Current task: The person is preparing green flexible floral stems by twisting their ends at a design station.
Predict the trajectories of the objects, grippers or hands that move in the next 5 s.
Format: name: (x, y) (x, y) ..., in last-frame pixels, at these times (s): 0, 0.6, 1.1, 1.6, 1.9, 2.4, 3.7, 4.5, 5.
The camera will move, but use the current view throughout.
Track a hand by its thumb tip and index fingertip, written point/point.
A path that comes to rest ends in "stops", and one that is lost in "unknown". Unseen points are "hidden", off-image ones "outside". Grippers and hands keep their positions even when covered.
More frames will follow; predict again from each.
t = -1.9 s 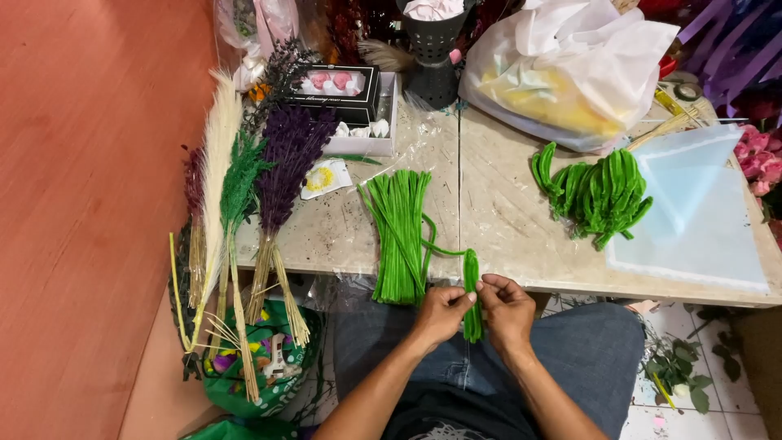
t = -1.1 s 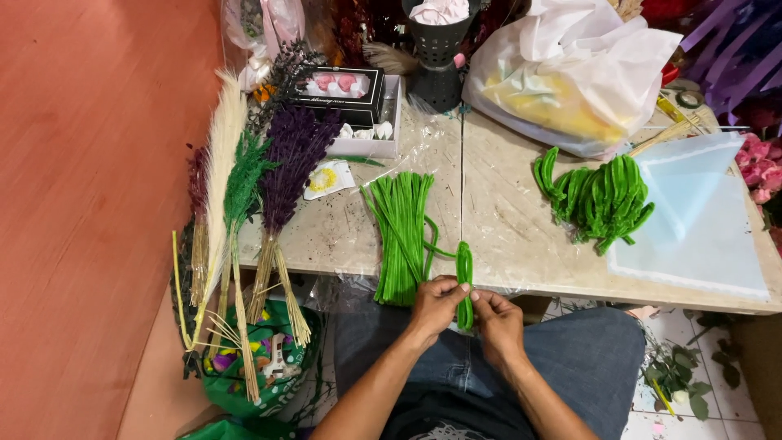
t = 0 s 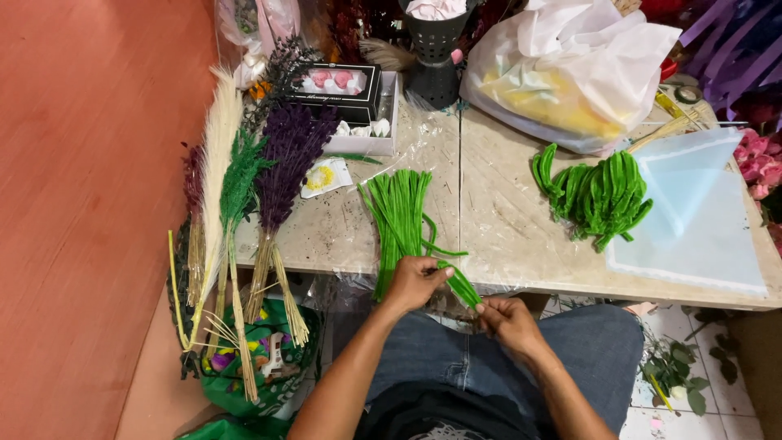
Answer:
folded green pipe-cleaner leaf: (459, 285) (480, 311) (476, 302) (475, 319) (481, 309) (489, 323) (458, 282) (463, 287) (461, 276)
left hand: (451, 270)/(443, 284) (456, 285)/(460, 279) (455, 279)/(458, 274) (459, 278)/(463, 274) (463, 278)/(468, 278) (459, 280)/(458, 287) (452, 264)/(457, 262) (465, 276)/(478, 282) (466, 271)/(477, 279)
right hand: (476, 306)/(481, 324) (473, 293)/(465, 282) (475, 287)/(464, 279) (474, 297)/(468, 305) (475, 284)/(466, 289) (469, 288)/(458, 293) (462, 303)/(461, 311) (466, 300)/(453, 308) (468, 298)/(458, 310)

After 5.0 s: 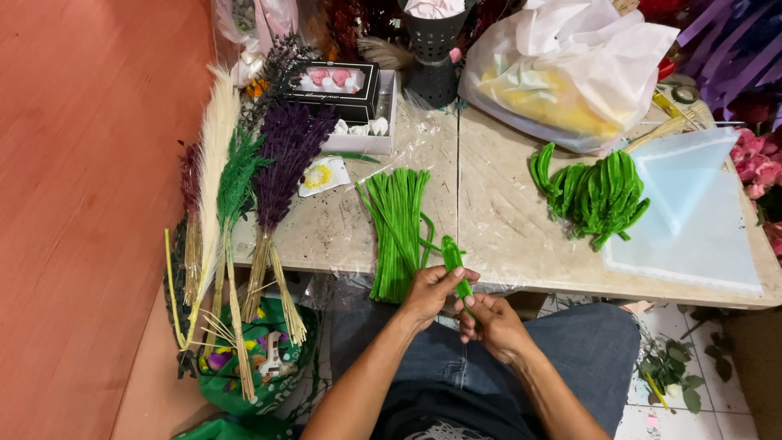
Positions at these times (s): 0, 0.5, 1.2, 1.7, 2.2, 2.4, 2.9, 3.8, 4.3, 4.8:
folded green pipe-cleaner leaf: (459, 276) (461, 282) (460, 281) (466, 278) (467, 289) (467, 297) (466, 303) (465, 299) (465, 295) (462, 288)
left hand: (464, 270)/(475, 278) (462, 262)/(464, 262) (458, 264)/(456, 237) (461, 261)/(457, 276) (470, 282)/(464, 294) (470, 288)/(468, 295) (465, 295)/(463, 300) (464, 290)/(461, 298) (466, 288)/(463, 293) (468, 281)/(464, 290)
right hand: (466, 298)/(456, 310) (466, 303)/(459, 317) (466, 306)/(459, 319) (469, 302)/(460, 312) (477, 280)/(469, 284) (471, 282)/(469, 282) (471, 287)/(471, 294) (473, 286)/(474, 279) stops

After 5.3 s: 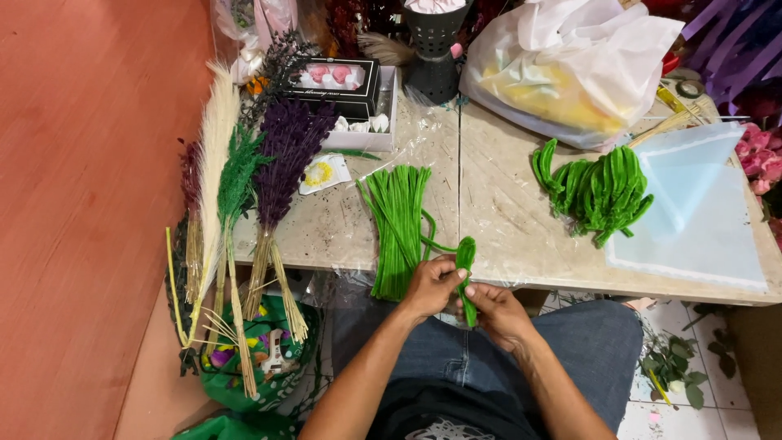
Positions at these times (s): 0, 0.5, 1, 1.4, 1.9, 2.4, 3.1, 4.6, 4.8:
left hand: (473, 274)/(468, 287) (465, 272)/(461, 286) (468, 271)/(464, 284) (471, 279)/(466, 288) (470, 278)/(466, 288) (472, 275)/(469, 275) (467, 269)/(467, 274) (480, 275)/(478, 283) (463, 257)/(452, 276)
right hand: (463, 288)/(455, 292) (466, 291)/(469, 289) (468, 285)/(463, 283) (478, 274)/(481, 268) (474, 280)/(475, 275) (469, 282)/(471, 274) (464, 287)/(456, 294) (470, 285)/(466, 301) (468, 293)/(462, 307)

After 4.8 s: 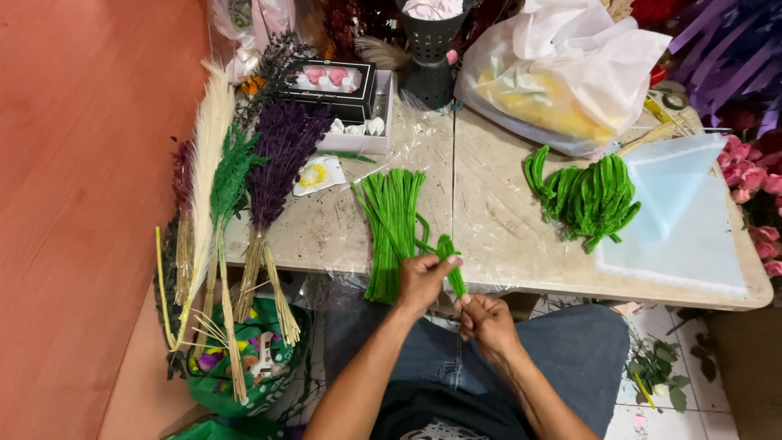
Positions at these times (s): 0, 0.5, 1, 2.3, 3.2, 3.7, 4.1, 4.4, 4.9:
left hand: (458, 260)/(447, 278) (446, 250)/(442, 256) (439, 252)/(439, 242) (474, 278)/(469, 300) (449, 248)/(453, 258) (441, 254)/(443, 265) (440, 253)/(441, 262) (438, 249)/(439, 258) (474, 284)/(479, 301)
right hand: (462, 296)/(456, 310) (465, 303)/(459, 318) (470, 303)/(462, 316) (477, 293)/(475, 290) (461, 313)/(462, 332) (470, 320)/(462, 326) (470, 319)/(463, 324) (468, 315)/(461, 321) (464, 308)/(463, 327)

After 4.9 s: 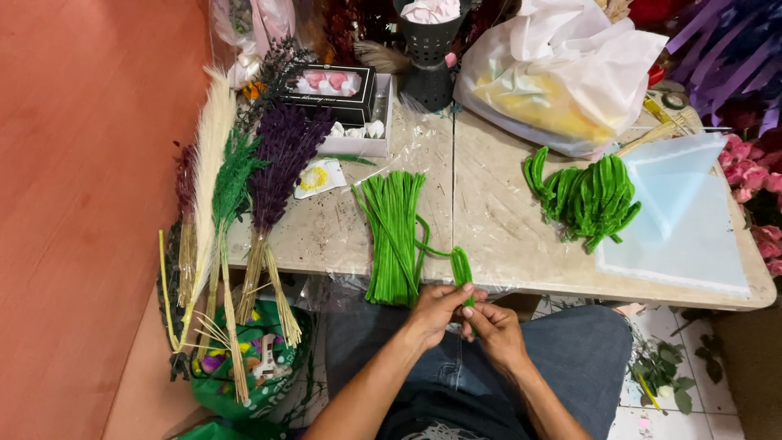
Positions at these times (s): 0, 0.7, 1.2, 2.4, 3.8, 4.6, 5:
folded green pipe-cleaner leaf: (464, 280) (460, 288) (465, 289) (460, 285) (469, 291) (468, 285) (463, 301)
left hand: (474, 286)/(480, 302) (456, 247)/(463, 256) (472, 321)/(493, 321) (459, 262)/(454, 255) (465, 301)/(466, 294) (464, 293)/(466, 290) (456, 298)/(456, 305)
right hand: (465, 310)/(465, 328) (466, 317)/(456, 325) (481, 326)/(479, 336) (468, 309)/(464, 323) (480, 290)/(480, 292) (472, 292)/(468, 293) (468, 296)/(464, 293)

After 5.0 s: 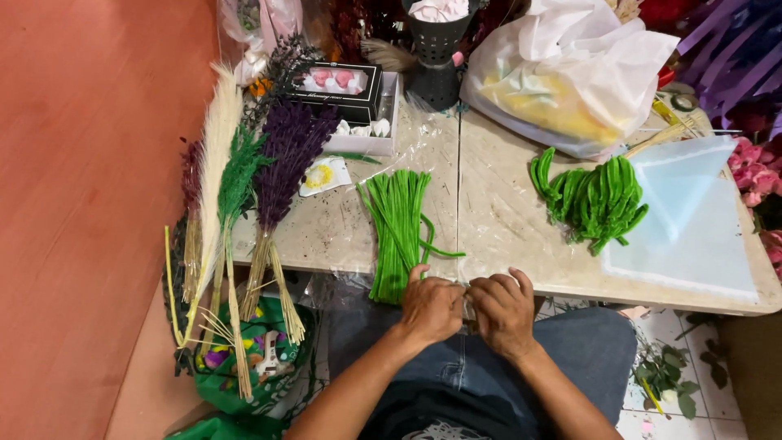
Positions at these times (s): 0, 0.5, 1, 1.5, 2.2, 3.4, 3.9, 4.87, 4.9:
folded green pipe-cleaner leaf: (467, 299) (467, 300) (465, 302) (477, 335) (476, 272) (486, 294) (467, 281) (458, 278) (461, 277)
left hand: (460, 297)/(459, 304) (458, 299)/(463, 299) (447, 307)/(446, 315) (458, 325)/(456, 330) (467, 290)/(468, 300) (462, 285)/(447, 309) (448, 242)/(462, 245) (459, 261)/(454, 262) (465, 271)/(460, 263)
right hand: (471, 294)/(467, 292) (469, 294)/(468, 290) (467, 307)/(472, 302) (469, 335)/(470, 336) (465, 316)/(462, 307) (478, 272)/(471, 288) (479, 306)/(456, 294) (465, 312)/(462, 310) (466, 311)/(463, 309)

